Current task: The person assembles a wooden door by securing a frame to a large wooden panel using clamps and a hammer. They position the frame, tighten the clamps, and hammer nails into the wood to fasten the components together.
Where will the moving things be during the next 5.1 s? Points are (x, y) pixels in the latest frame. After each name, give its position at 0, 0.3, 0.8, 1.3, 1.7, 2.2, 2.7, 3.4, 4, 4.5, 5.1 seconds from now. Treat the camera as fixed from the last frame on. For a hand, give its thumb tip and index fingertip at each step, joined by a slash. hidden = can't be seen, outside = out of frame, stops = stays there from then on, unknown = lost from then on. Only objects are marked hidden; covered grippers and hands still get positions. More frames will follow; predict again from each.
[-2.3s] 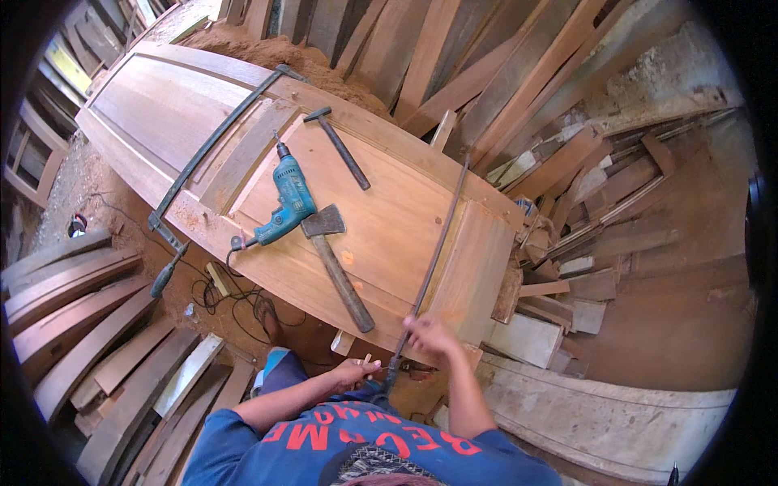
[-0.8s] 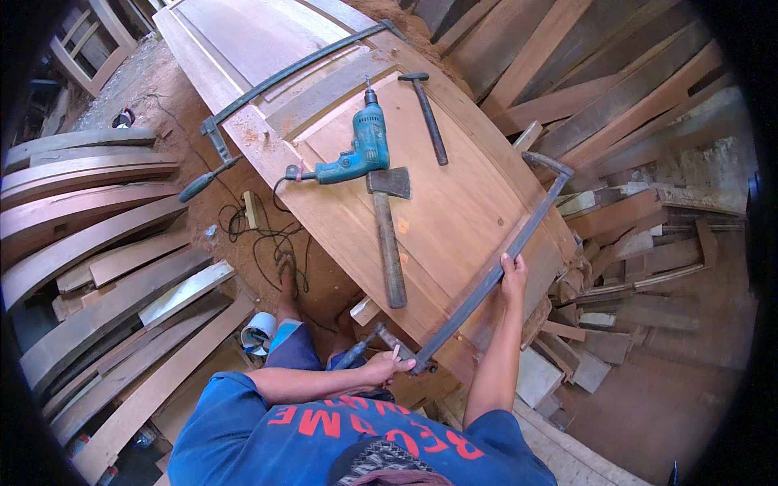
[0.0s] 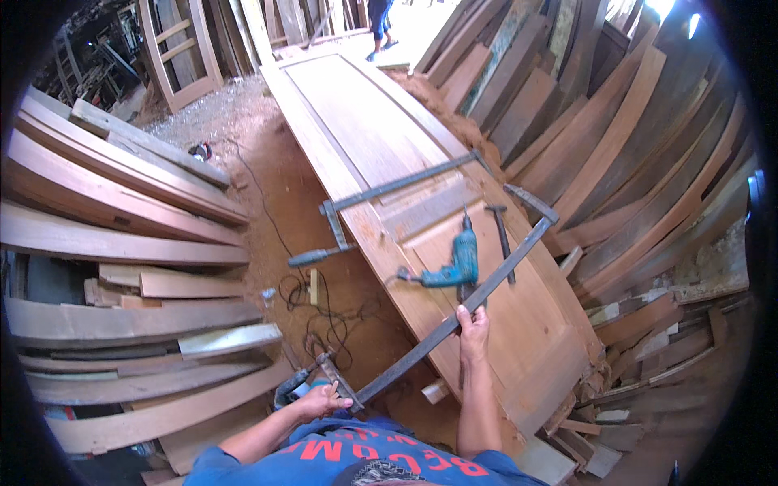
long metal bar clamp: (468, 306) (381, 267) (308, 212) (317, 158) (336, 133) (340, 120) (340, 111) (350, 126) (348, 123) (339, 101) (340, 100)
bunch of wooden dowels: (333, 389) (256, 339) (204, 285) (217, 195) (244, 145) (264, 117) (293, 96) (325, 75) stops
left hand: (354, 402)/(343, 401) (278, 351)/(272, 352) (227, 294)/(218, 298) (236, 204)/(226, 207) (256, 155)/(252, 157) (273, 128)/(265, 128) (289, 111)/(286, 115) (323, 85)/(322, 85) (302, 80)/(299, 88) (292, 91)/(288, 102) (288, 87)/(288, 95)
right hand: (461, 306)/(461, 309) (382, 259)/(383, 263) (321, 203)/(320, 206) (332, 157)/(331, 159) (347, 137)/(346, 140) (358, 126)/(356, 129) (332, 122)/(324, 123) (326, 128)/(320, 128) (325, 124)/(319, 125) (326, 106)/(321, 107) (357, 117)/(354, 118)

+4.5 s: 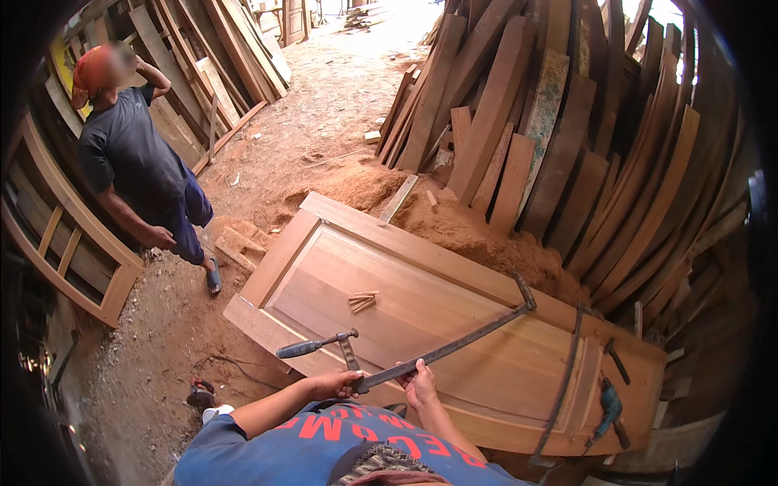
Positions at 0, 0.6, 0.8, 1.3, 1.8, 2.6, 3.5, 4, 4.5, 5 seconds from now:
long metal bar clamp: (445, 351) (443, 348) (423, 334) (345, 289) (328, 275) (300, 278) (314, 280) stops
left hand: (363, 373)/(365, 385) (364, 381)/(364, 382) (341, 370)/(341, 372) (282, 332)/(284, 334) (270, 332)/(271, 334) (260, 355)/(263, 358) (278, 359)/(279, 366) (273, 357)/(274, 366) stops
right hand: (422, 359)/(412, 362) (458, 341)/(452, 340) (435, 329)/(430, 328) (363, 281)/(358, 282) (342, 268)/(339, 269) (305, 302)/(306, 303) (275, 362)/(276, 367) (272, 361)/(275, 365) (272, 359)/(276, 365) (278, 349)/(283, 358)

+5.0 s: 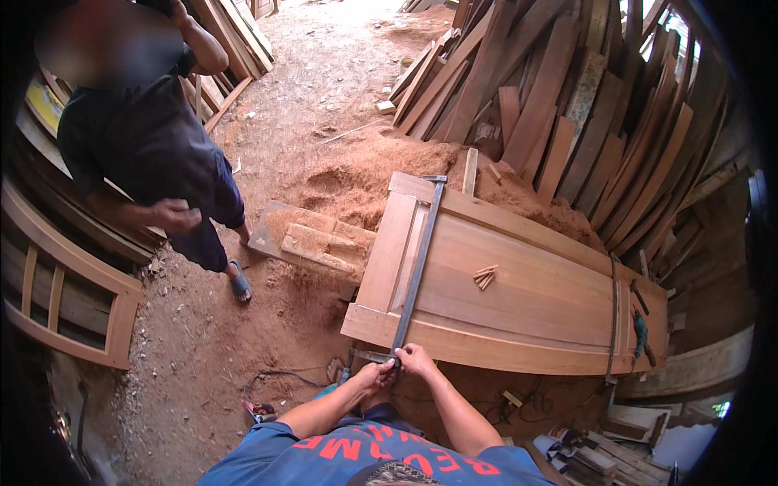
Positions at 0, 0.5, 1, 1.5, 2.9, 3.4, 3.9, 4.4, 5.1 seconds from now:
left hand: (392, 360)/(395, 366) (392, 362)/(393, 368) (395, 363)/(393, 371) (397, 365)/(397, 370) stops
right hand: (396, 350)/(400, 357) (406, 331)/(411, 334) (415, 297)/(419, 301) (414, 296)/(419, 302) (420, 291)/(422, 295) (419, 289)/(420, 296) (422, 289)/(423, 296) (422, 289)/(424, 297) (424, 318)/(428, 325)

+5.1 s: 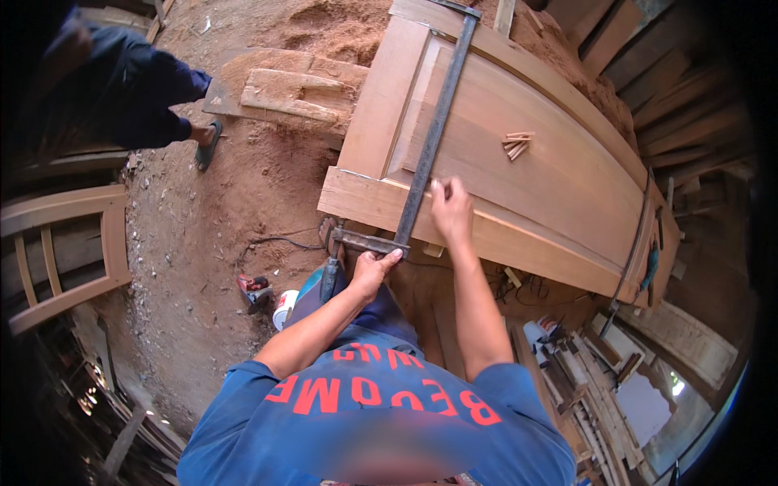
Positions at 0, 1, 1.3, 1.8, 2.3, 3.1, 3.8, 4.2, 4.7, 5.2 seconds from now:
long metal bar clamp: (436, 128) (432, 127) (441, 123) (430, 133) (413, 138) (403, 144) (428, 131) (430, 133) (429, 135) (416, 152)
left hand: (400, 252)/(400, 254) (383, 280)/(378, 282) (411, 22)/(410, 22) (433, 5)/(429, 4) outside outside (425, 1)/(419, 3) (426, 3)/(413, 3) (423, 4)/(410, 6) outside
right hand: (434, 187)/(439, 198) (322, 299)/(317, 297) (326, 305)/(319, 295) (316, 307)/(324, 301) (372, 283)/(376, 282) (375, 270)/(378, 265) (330, 291)/(342, 287) (333, 291)/(340, 287) (333, 289)/(348, 287) (339, 285)/(341, 279)

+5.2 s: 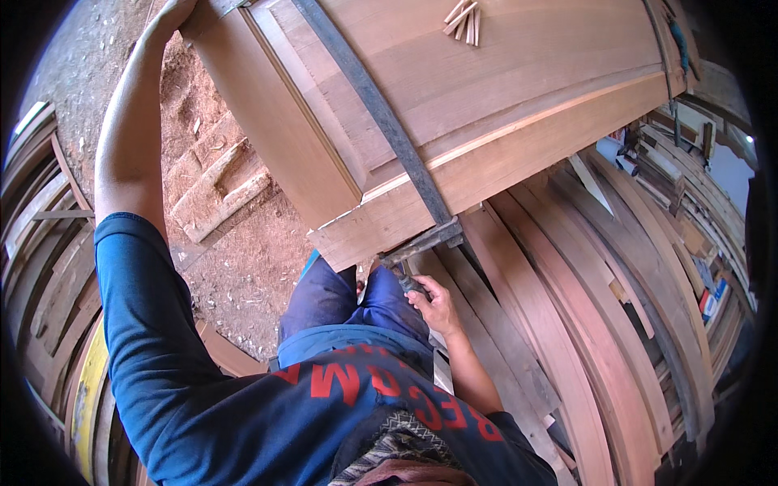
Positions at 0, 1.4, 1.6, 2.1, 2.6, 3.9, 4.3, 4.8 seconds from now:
long metal bar clamp: (371, 97) (358, 81) (357, 73) (355, 74) (358, 98) (366, 97) stops
hatchet with wooden handle: (693, 68) (693, 68) (693, 68) (693, 68) (693, 68) (693, 68) (677, 56) (701, 64)
left hand: outside/(198, 3) outside outside (179, 62)/(162, 55) (387, 282)/(387, 270) (402, 291)/(388, 302) (492, 283)/(478, 300) (511, 254)/(498, 264)
right hand: (411, 293)/(409, 282) (399, 287)/(414, 277) (398, 299)/(404, 293) (401, 292)/(405, 285) (452, 291)/(443, 266) (685, 61)/(685, 54) (678, 54)/(677, 50) (700, 63)/(698, 63)

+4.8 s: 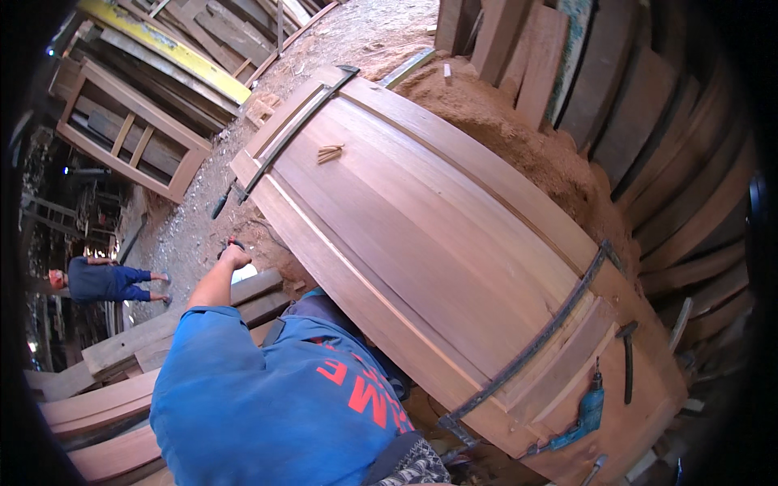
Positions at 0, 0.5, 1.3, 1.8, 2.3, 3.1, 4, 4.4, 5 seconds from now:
long metal bar clamp: (289, 131) (289, 131) (289, 131) (289, 131) (268, 145) (265, 150) (267, 151) (265, 141) (277, 138)
hatchet with wooden handle: (593, 471) (518, 374) (281, 165) (256, 134) (233, 105) (259, 132) (263, 133) (271, 133) (266, 99)
left hand: (247, 258)/(242, 258) (235, 237)/(227, 232) (248, 212)/(249, 215) (257, 215)/(260, 218) (242, 216)/(246, 217) (242, 215)/(246, 215) (243, 218)/(247, 217) (236, 215)/(247, 217) (246, 224)/(250, 223)
right hand: (589, 466)/(589, 466) (551, 357)/(536, 358) (286, 181)/(295, 173) (265, 135)/(270, 130) (241, 106)/(245, 104) (263, 130)/(269, 132) (270, 125)/(274, 126) (278, 131)/(281, 132) (274, 97)/(277, 99)

